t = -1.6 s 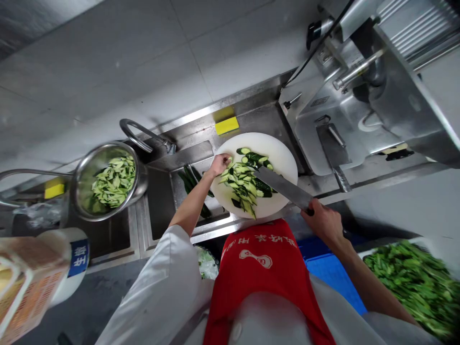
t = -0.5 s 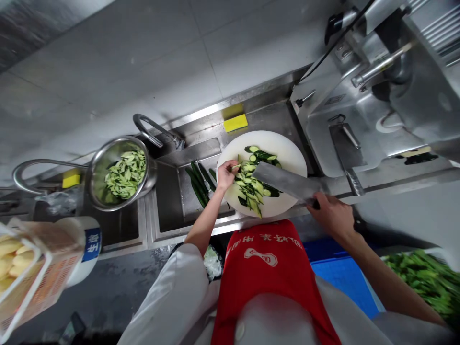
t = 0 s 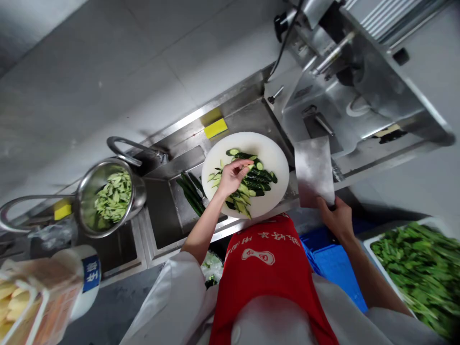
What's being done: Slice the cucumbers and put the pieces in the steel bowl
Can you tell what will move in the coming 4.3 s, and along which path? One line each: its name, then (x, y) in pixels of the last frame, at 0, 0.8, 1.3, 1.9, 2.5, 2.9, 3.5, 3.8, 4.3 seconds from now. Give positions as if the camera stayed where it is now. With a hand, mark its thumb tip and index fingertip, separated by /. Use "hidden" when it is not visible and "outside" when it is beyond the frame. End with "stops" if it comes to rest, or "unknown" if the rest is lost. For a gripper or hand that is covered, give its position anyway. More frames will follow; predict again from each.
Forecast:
steel cleaver: (316, 178) (297, 178) (296, 177) (295, 178) (293, 192) (322, 207) (321, 208) (317, 203) (304, 193)
left hand: (251, 168)/(253, 164) (281, 188)/(287, 179) (282, 191)/(289, 179) (282, 193)/(289, 179) (281, 194)/(287, 179) (284, 182)/(282, 173) (268, 161)/(274, 154) (233, 156)/(234, 149) (228, 210)/(228, 205)
right hand: (318, 199)/(322, 204) (301, 190)/(303, 197) (299, 188)/(301, 196) (301, 191)/(306, 198) (300, 203)/(306, 209) (327, 223)/(335, 233) (323, 225)/(330, 234) (320, 220)/(328, 229) (307, 209)/(318, 219)

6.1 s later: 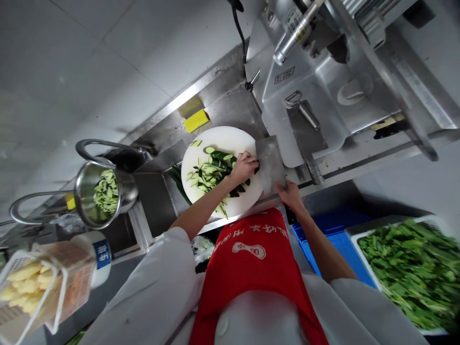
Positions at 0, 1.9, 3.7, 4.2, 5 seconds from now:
steel cleaver: (272, 170) (274, 175) (274, 169) (276, 175) (275, 189)
right hand: (276, 185)/(279, 190) (278, 185)/(281, 191) (278, 182)/(282, 188) (279, 188)/(283, 194) (281, 205)/(287, 211)

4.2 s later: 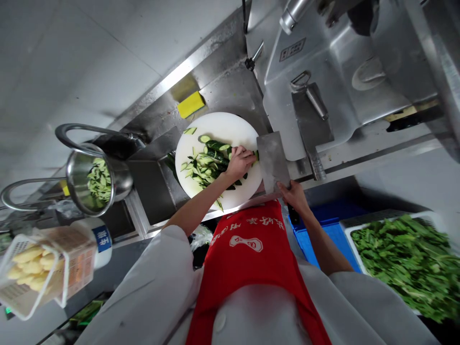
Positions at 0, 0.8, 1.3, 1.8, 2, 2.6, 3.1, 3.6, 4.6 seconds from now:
steel cleaver: (275, 168) (273, 182) (280, 196) (287, 192) (290, 189) (294, 187) (296, 187) (282, 180) (274, 171)
small cucumber piece: (255, 155) (254, 156) (253, 157) (252, 157) (253, 158) (254, 160) (253, 159) (253, 159) (242, 154)
left hand: (255, 159)/(256, 162) (254, 159)/(256, 162) (254, 159)/(257, 151) (252, 161)/(257, 151) (255, 161)/(257, 154) (251, 164)/(258, 157) (244, 156)/(251, 151) (234, 164)/(239, 161) (218, 198)/(205, 189)
right hand: (277, 181)/(280, 187) (278, 199)/(284, 205) (288, 211)/(292, 215) (293, 208)/(296, 212) (296, 207)/(299, 210) (300, 205)/(303, 208) (301, 205)/(304, 210) (288, 197)/(294, 202) (280, 185)/(292, 189)

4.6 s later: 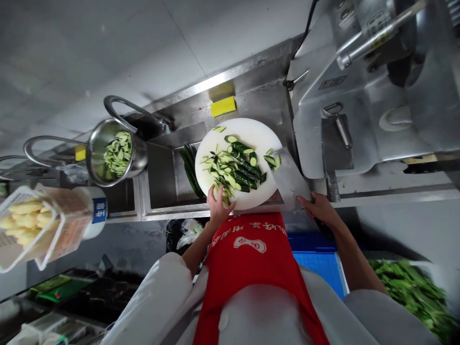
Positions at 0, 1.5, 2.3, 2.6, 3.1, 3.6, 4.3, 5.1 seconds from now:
steel cleaver: (293, 183) (323, 199) (295, 179) (294, 179) (292, 190) (295, 185) (228, 198) (232, 201)
short cucumber chunk: hidden hidden hidden hidden hidden hidden (149, 164) (193, 201)
pile of cucumber slices: (221, 172) (221, 172) (219, 171) (215, 161) (219, 164) stops
left hand: (232, 197)/(221, 184) (271, 156)/(274, 154) (235, 186)/(223, 172) (227, 167)/(219, 155) (220, 130)/(222, 122) (228, 138)/(231, 137) (155, 163)/(153, 162) (191, 196)/(192, 197)
right hand: (296, 197)/(306, 204) (321, 220)/(326, 227) (303, 198)/(308, 198) (298, 199)/(304, 202) (292, 207)/(299, 215) (293, 202)/(300, 210) (246, 209)/(251, 208) (244, 213)/(251, 212)

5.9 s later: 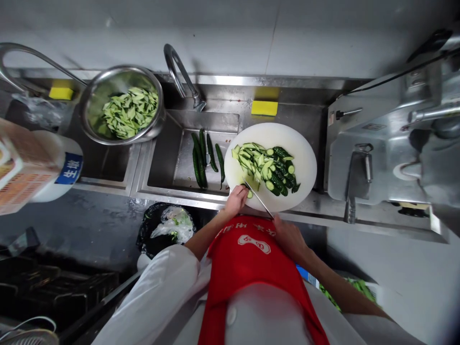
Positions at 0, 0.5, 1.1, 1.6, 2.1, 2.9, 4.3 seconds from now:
right hand: (277, 226)/(275, 222) (275, 227)/(273, 222) (271, 223)/(271, 222) (269, 222)/(270, 222) (268, 223)/(270, 223) (272, 221)/(273, 222) (274, 222)/(277, 224)

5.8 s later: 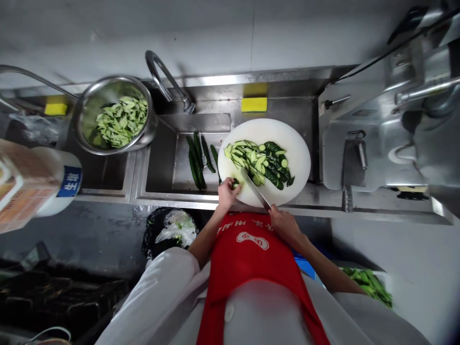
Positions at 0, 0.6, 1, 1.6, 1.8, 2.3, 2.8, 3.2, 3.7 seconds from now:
short cucumber chunk: (235, 183) (243, 188) (244, 187) (243, 189) stops
left hand: (238, 183)/(233, 181) (242, 188)/(245, 186) (242, 189)/(245, 186) (241, 191)/(245, 187) (241, 191)/(244, 187) stops

